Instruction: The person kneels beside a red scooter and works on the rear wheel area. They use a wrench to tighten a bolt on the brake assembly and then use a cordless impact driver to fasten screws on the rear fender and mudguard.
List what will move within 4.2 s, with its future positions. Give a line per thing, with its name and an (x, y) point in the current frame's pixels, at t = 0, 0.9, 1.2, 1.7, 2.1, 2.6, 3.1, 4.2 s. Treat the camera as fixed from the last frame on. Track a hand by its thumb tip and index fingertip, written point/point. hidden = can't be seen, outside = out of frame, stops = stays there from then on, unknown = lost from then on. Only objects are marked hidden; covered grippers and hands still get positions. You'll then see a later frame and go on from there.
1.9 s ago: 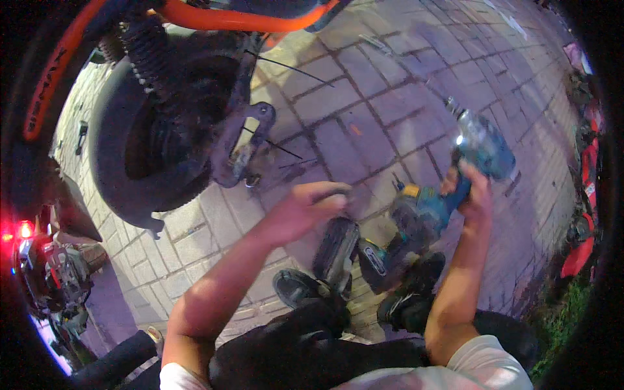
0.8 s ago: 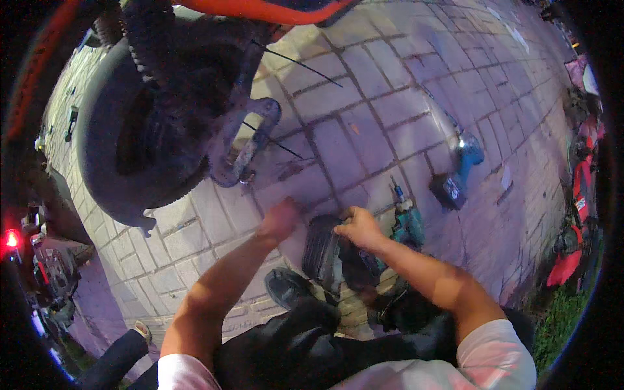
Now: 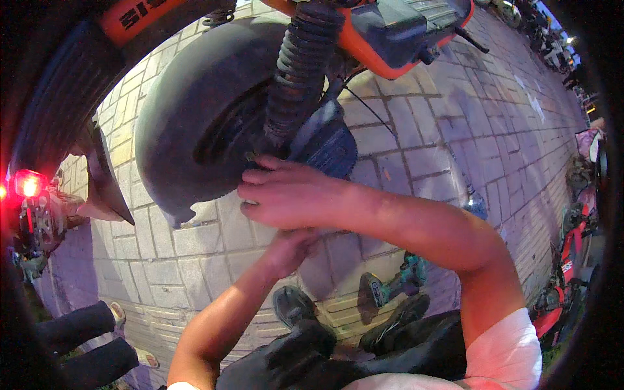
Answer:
teal cordless drill driver: (404, 277) (409, 271) (425, 258) (467, 254) (461, 250) (458, 250) (466, 239) (466, 169)
black ribbed plastic cover: (324, 156) (311, 157) stops
left hand: (314, 228)/(317, 219) (355, 223)/(363, 222) (348, 211)/(364, 213) (344, 202)/(355, 201) (337, 200)/(352, 199) (339, 193)/(348, 201) (351, 195)/(358, 199) (327, 171)/(339, 169)
right hand: (273, 213)/(260, 207) (394, 277)/(390, 287) (411, 266)/(412, 270) (448, 260)/(439, 241) (434, 273)/(429, 245) (433, 271)/(430, 244) (443, 267)/(432, 246) (451, 212)/(444, 195)

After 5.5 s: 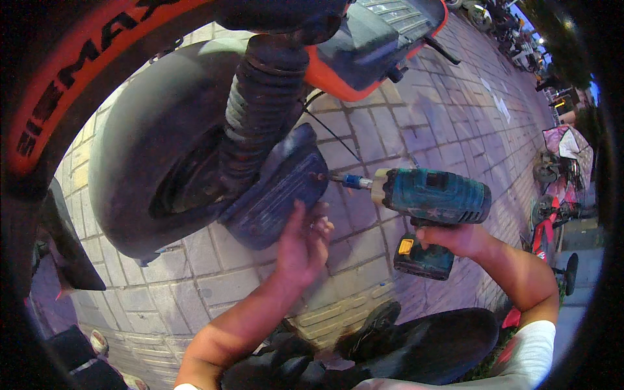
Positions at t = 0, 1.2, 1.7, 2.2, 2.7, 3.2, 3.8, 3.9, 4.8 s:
teal cordless drill driver: (430, 203) (430, 204) (450, 220) (451, 227) (424, 199) (407, 179) (368, 114) (367, 116) (421, 254)
black ribbed plastic cover: (277, 192) (277, 198) (302, 224) (280, 195) (268, 192) stops
small metal screw: (317, 176) (320, 178) (344, 194) (346, 200) (319, 175) (303, 173) hidden hidden hidden
left hand: (297, 204)/(312, 204) (294, 212)/(311, 210) (328, 237)/(332, 231) (301, 204)/(317, 204) (283, 197)/(305, 191) (287, 202)/(308, 197) (288, 196)/(312, 193) (290, 196)/(310, 195) (250, 235)/(272, 226)
right hand: (420, 237)/(416, 222) (421, 237)/(416, 223) (439, 252)/(432, 231) (443, 258)/(431, 234) (417, 231)/(411, 218) (406, 214)/(399, 193) (390, 164)/(397, 155) (390, 166)/(396, 157) (413, 292)/(393, 270)

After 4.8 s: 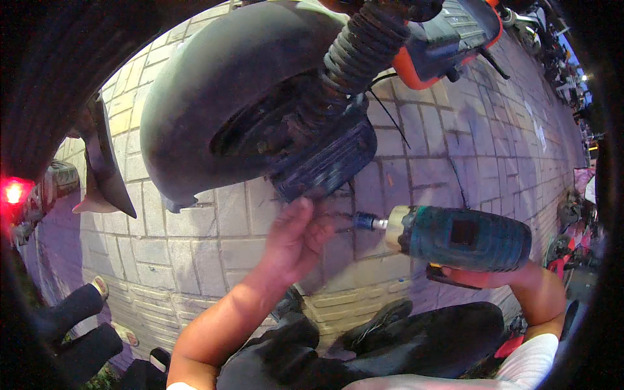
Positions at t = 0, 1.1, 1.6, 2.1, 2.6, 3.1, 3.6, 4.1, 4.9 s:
teal cordless drill driver: (458, 241) (447, 227) (403, 185) (364, 201) (356, 145) (339, 146) (343, 161) (343, 147) (458, 155)
black ribbed plastic cover: (326, 158) (326, 158) (317, 164) (317, 157) (293, 175) (294, 177) (292, 176) (294, 181) (326, 159)
small metal screw: hidden (315, 205) hidden hidden hidden hidden hidden hidden (300, 184)
left hand: (299, 194)/(320, 191) (306, 199)/(309, 195) (293, 214)/(296, 186) (289, 194)/(293, 189) (288, 195)/(292, 186) (289, 194)/(293, 187) (291, 195)/(294, 189) (291, 195)/(293, 185) (319, 195)/(326, 201)
right hand: (443, 279)/(431, 252) (431, 269)/(424, 241) (410, 233)/(385, 192) (387, 233)/(390, 194) (381, 205)/(372, 175) (362, 216)/(331, 167) (385, 200)/(364, 167) (385, 195)/(371, 166) (452, 187)/(449, 173)

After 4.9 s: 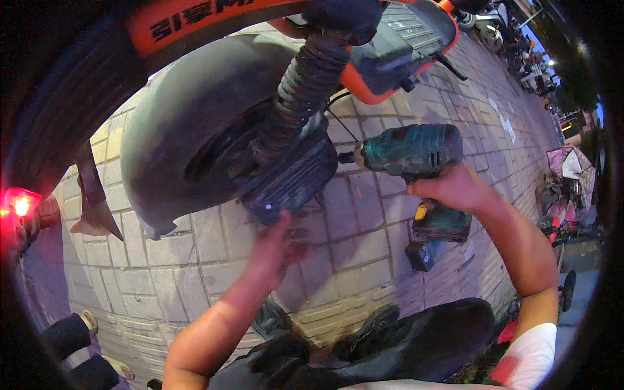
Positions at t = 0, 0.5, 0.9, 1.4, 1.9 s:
teal cordless drill driver: (417, 161) (414, 176) (401, 126) (376, 114) (368, 107)
left hand: (287, 215)/(295, 220) (283, 214)/(288, 213) (281, 212)/(288, 213) (279, 214)/(287, 218) (304, 218)/(315, 224)
right hand: (415, 192)/(411, 179) (407, 196)/(404, 191) (402, 161)/(402, 155) (401, 151)/(401, 145) (396, 151)/(403, 145)

